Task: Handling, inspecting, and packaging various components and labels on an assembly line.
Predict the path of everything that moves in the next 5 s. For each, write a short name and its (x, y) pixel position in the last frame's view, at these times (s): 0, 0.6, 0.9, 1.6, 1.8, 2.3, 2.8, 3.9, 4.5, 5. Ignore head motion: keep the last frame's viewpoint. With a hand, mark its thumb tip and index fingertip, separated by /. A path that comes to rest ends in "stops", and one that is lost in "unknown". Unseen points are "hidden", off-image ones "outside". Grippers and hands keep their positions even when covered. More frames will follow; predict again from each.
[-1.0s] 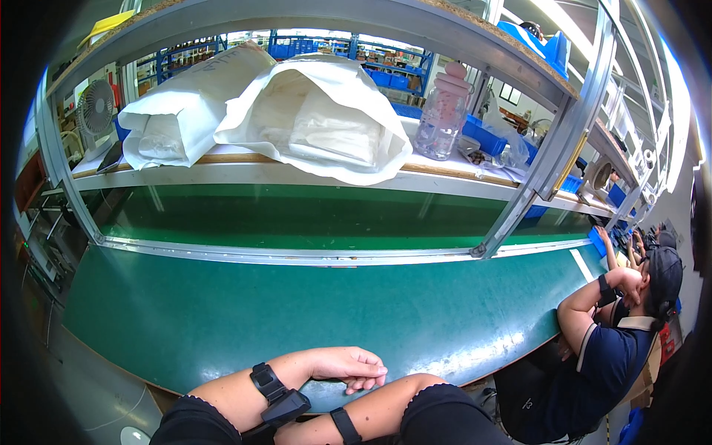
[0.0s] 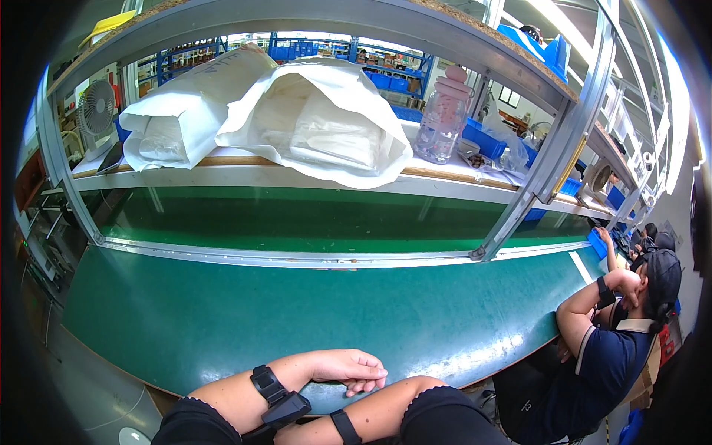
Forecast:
clear water bottle with pink lid: (443, 121) (443, 121) (443, 121) (443, 121) (443, 121) (443, 121) (443, 121) (443, 121) (446, 124) (465, 292)
small pink figurine bottle cap: (456, 73) (456, 73) (456, 73) (456, 73) (456, 73) (456, 73) (456, 73) (456, 73) (459, 81) (502, 212)
right hand: outside outside/(291, 444) outside outside/(287, 444) outside/(291, 444) outside/(292, 444) outside/(297, 440) (458, 124)/(490, 132) (427, 129)/(475, 122) (446, 317)/(468, 257)

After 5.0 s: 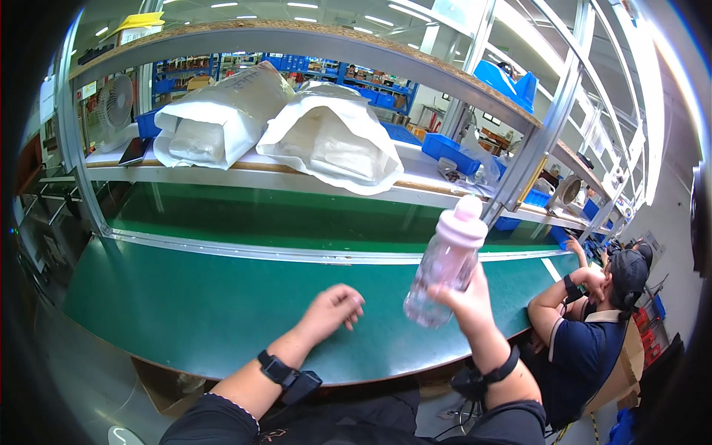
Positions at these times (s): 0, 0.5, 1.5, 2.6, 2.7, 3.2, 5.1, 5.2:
clear water bottle with pink lid: (444, 270) (384, 426) outside outside outside (367, 416) (363, 363) (363, 363)
small pink figurine bottle cap: (468, 208) hidden hidden (264, 349) (264, 345) (294, 286) hidden hidden
left hand: (357, 301)/(360, 305) (377, 439)/(409, 427) outside/(421, 439) (237, 314)/(272, 338) (238, 312)/(271, 336) (273, 261)/(301, 282) unknown
right hand: (430, 289)/(446, 247) (364, 434)/(362, 368) outside/(382, 396) (395, 433)/(410, 392) (394, 432)/(410, 391) (354, 399)/(366, 365) (351, 347)/(363, 306) (351, 347)/(363, 305)

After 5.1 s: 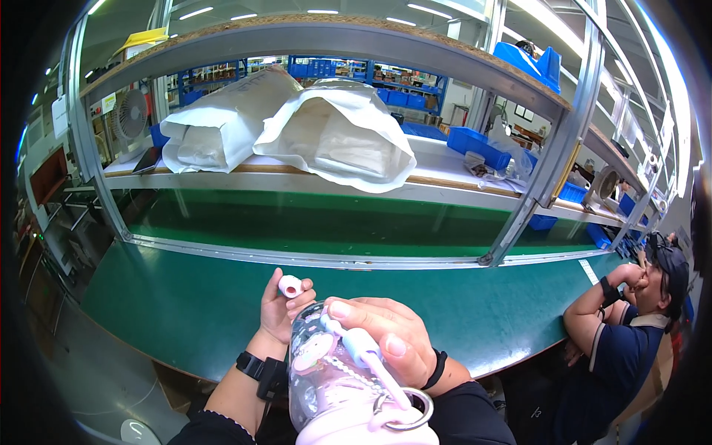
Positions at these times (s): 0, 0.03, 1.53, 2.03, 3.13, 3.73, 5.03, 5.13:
clear water bottle with pink lid: (339, 384) (340, 384) (342, 374) (281, 329) (299, 344) (300, 360) (315, 378) (317, 375)
small pink figurine bottle cap: hidden hidden (247, 282) (155, 321) (234, 343) (239, 376) (232, 392) (238, 390)
right hand: (336, 362)/(345, 317) (336, 362)/(346, 316) (329, 378)/(326, 299) (311, 364)/(296, 269) (333, 386)/(305, 283) (338, 401)/(298, 298) (343, 400)/(328, 300) (345, 395)/(331, 294)

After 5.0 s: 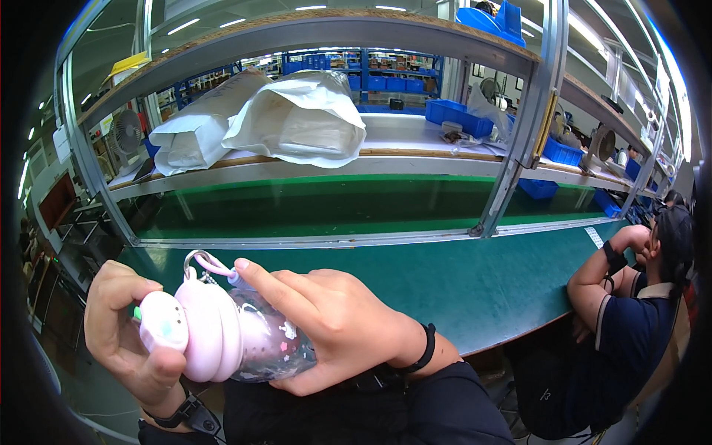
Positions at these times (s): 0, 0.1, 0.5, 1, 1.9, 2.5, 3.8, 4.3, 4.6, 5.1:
clear water bottle with pink lid: (245, 333) (247, 330) (254, 334) (250, 306) (334, 184) (411, 149) (391, 92) (390, 100) stops
small pink figurine bottle cap: (162, 323) (164, 319) (169, 321) (172, 283) (313, 112) (430, 80) (388, 59) stops
left hand: (190, 383)/(143, 285) (193, 372)/(145, 282) (199, 393)/(152, 277) (182, 305)/(161, 284) (239, 293)/(243, 288) (347, 276)/(349, 294) (371, 289)/(366, 308) (369, 286)/(364, 302) (373, 284)/(368, 300) (328, 299)/(320, 314)
right hand: (284, 363)/(247, 258) (286, 359)/(250, 253) (294, 372)/(247, 259) (280, 346)/(259, 234) (322, 240)/(382, 138) (416, 166)/(465, 139) (381, 108)/(427, 91) (489, 257)/(495, 245) unknown

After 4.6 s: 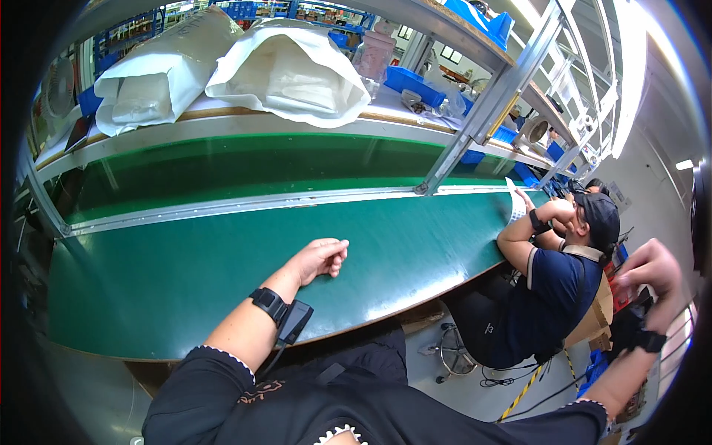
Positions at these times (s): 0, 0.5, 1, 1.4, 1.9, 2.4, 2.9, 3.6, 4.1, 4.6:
left hand: (344, 241)/(340, 256) (315, 260)/(307, 277) (353, 259)/(354, 273) (362, 272)/(366, 286) (365, 274)/(368, 287) unknown
right hand: (622, 280)/(619, 278) (521, 71)/(508, 69) (425, 108)/(422, 107) (421, 113)/(419, 111) (422, 115)/(427, 116) (423, 112)/(425, 112) (420, 114)/(421, 112) (430, 230)/(384, 243) (414, 331)/(382, 336) (417, 331)/(385, 330)

